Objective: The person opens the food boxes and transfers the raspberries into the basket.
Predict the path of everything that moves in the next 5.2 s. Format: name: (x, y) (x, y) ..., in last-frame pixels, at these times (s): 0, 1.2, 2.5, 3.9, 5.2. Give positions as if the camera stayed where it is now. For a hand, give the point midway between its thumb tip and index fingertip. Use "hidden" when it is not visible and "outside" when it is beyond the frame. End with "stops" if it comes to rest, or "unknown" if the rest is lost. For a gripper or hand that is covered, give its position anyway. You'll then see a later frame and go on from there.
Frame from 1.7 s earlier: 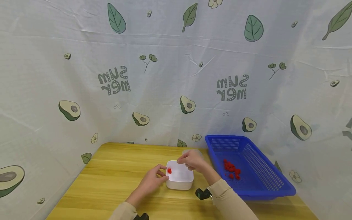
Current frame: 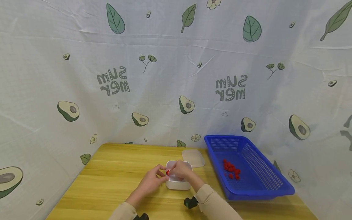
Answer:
red raspberry: (168, 173) (168, 173) (185, 158) (220, 155) hidden
right hand: (176, 176) (176, 175) (192, 161) (228, 160) (243, 166)

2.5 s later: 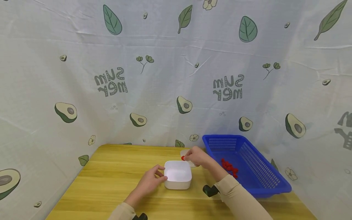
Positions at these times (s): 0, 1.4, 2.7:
red raspberry: (183, 158) (218, 155) hidden
right hand: (190, 161) (226, 159) (241, 165)

